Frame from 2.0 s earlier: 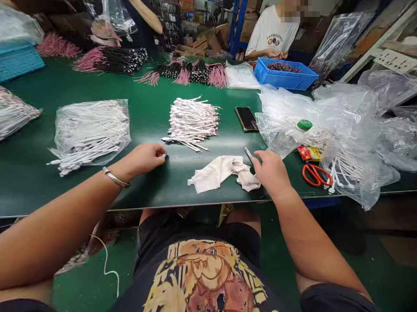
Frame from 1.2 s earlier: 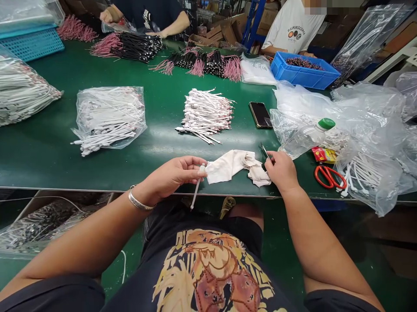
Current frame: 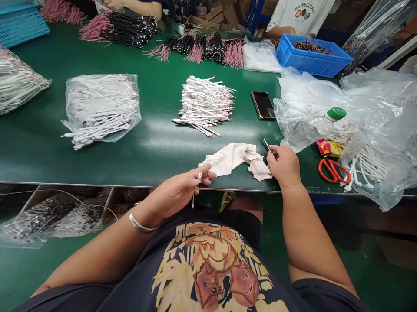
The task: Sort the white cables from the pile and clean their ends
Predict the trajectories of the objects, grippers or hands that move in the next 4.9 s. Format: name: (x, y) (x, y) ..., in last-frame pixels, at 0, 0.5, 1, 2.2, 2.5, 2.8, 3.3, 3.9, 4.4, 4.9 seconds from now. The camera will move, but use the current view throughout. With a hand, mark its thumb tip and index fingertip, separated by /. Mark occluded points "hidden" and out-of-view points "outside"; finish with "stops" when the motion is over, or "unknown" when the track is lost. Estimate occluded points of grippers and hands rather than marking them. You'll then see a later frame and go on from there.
single white cable: (197, 185) (210, 182) (210, 178) (199, 192) (199, 192) (198, 192) (198, 193) (197, 194) (197, 194) (177, 189)
thin metal tool: (267, 145) (268, 146) (268, 146) (223, 180) (223, 179) (223, 179) (223, 186) (220, 181) (220, 179) (257, 158)
left hand: (203, 178)/(214, 167) (211, 180)/(216, 181) (212, 179)/(213, 179) (211, 178)/(210, 179) (211, 178)/(210, 179) (211, 178)/(210, 179) (210, 179)/(210, 178) (210, 180)/(210, 179) (210, 180)/(211, 180) (186, 177)/(190, 164)
right hand: (271, 153)/(267, 148) (272, 154)/(268, 149) (271, 154)/(268, 149) (229, 184)/(225, 187) (228, 185)/(225, 188) (228, 184)/(226, 188) (226, 189)/(224, 203) (224, 189)/(225, 201) (226, 185)/(228, 196) (257, 166)/(256, 162)

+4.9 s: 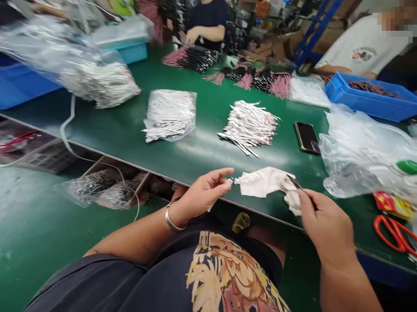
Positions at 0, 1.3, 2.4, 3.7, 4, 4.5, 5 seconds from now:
thin metal tool: (297, 185) (312, 191) stops
clear bag of white cables: (171, 115) (165, 110) stops
left hand: (231, 184)/(234, 174) (147, 128)/(144, 124) (137, 134)/(136, 130) (158, 143)/(163, 141) (158, 144)/(162, 141) (184, 146)/(186, 146) (241, 134)/(244, 132)
right hand: (299, 194)/(295, 190) (155, 135)/(148, 129) (169, 129)/(166, 130) (156, 130)/(156, 132) unknown

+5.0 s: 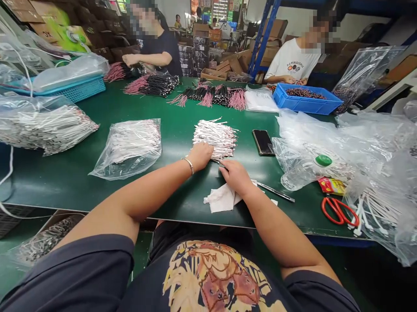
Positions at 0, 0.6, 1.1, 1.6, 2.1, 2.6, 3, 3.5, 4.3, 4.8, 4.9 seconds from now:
bundle of white cables: (214, 158) (207, 157) (212, 158) (192, 150) (189, 173) (181, 182) (176, 180) (177, 195) (188, 233) (189, 233) (191, 231)
left hand: (207, 156)/(210, 153) (211, 151)/(210, 151) (215, 162)/(211, 166) (198, 157)/(196, 163) (196, 178)/(200, 176) (193, 175)/(197, 179) (186, 174)/(191, 178) (182, 195)/(191, 197) (184, 230)/(187, 246) (178, 231)/(190, 234) (176, 231)/(188, 230)
right hand: (219, 169)/(218, 164) (219, 168)/(216, 166) (215, 163)/(214, 162) (214, 160)/(217, 165) (173, 182)/(187, 144) (180, 171)/(178, 157) (186, 187)/(187, 167) (166, 224)/(167, 209) (175, 258)/(174, 260) (177, 253)/(176, 250) (178, 250)/(178, 245)

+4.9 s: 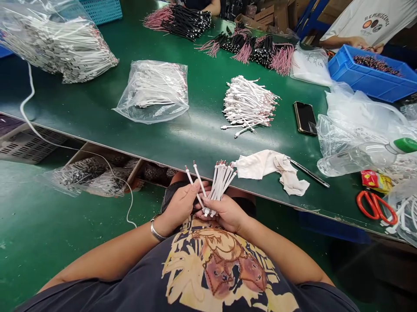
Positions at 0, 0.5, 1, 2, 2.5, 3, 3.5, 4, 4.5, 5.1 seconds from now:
left hand: (201, 183)/(210, 186) (216, 187)/(218, 194) (214, 185)/(213, 190) (211, 186)/(211, 187) (211, 188)/(210, 188) (217, 189)/(216, 192) (224, 191)/(221, 192) (220, 190)/(218, 196) (219, 190)/(217, 196) (216, 187)/(217, 195)
right hand: (203, 199)/(199, 197) (204, 204)/(199, 205) (205, 201)/(200, 201) (207, 198)/(200, 196) (206, 204)/(201, 205) (206, 205)/(201, 206) (207, 208)/(202, 210) (210, 205)/(202, 210) (206, 204)/(201, 208) (206, 204)/(202, 208)

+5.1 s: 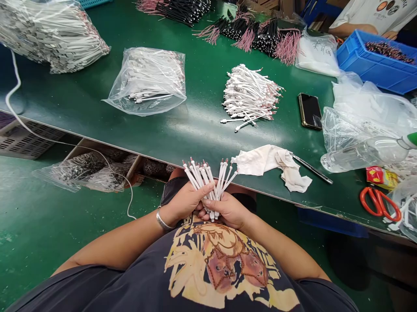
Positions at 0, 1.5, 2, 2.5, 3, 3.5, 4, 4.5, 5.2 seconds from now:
bundle of white cables: (208, 183) (210, 183) (213, 187) (203, 174) (203, 170) (202, 176) (202, 177) (202, 178) (203, 174)
single white cable: hidden hidden hidden hidden hidden (220, 173) (221, 173) (223, 176) (256, 152)
left hand: (215, 184)/(216, 192) (216, 186)/(214, 199) (228, 191)/(230, 191) (216, 161)/(217, 156) (211, 157)/(217, 150) (210, 162)/(217, 158) (212, 168)/(218, 157) (214, 172)/(219, 162) (212, 166)/(217, 157)
right hand: (204, 201)/(200, 206) (204, 204)/(199, 209) (201, 209)/(199, 212) (219, 204)/(209, 186) (226, 188)/(217, 187) (237, 180)/(229, 191) (239, 177)/(233, 192) (239, 184)/(233, 197) (262, 177)/(258, 187)

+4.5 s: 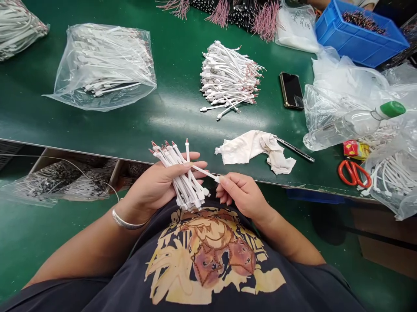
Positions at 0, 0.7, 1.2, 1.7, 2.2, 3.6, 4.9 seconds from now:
single white cable: (204, 172) (238, 141) stops
left hand: (194, 168)/(199, 156) (192, 162)/(196, 151) (188, 165)/(191, 156) (188, 164)/(192, 155) stops
right hand: (222, 177)/(218, 191) (245, 166)/(243, 177) (216, 178)/(216, 187) (209, 182)/(209, 190) (211, 181)/(211, 190) (208, 184)/(213, 196) (203, 194)/(196, 183)

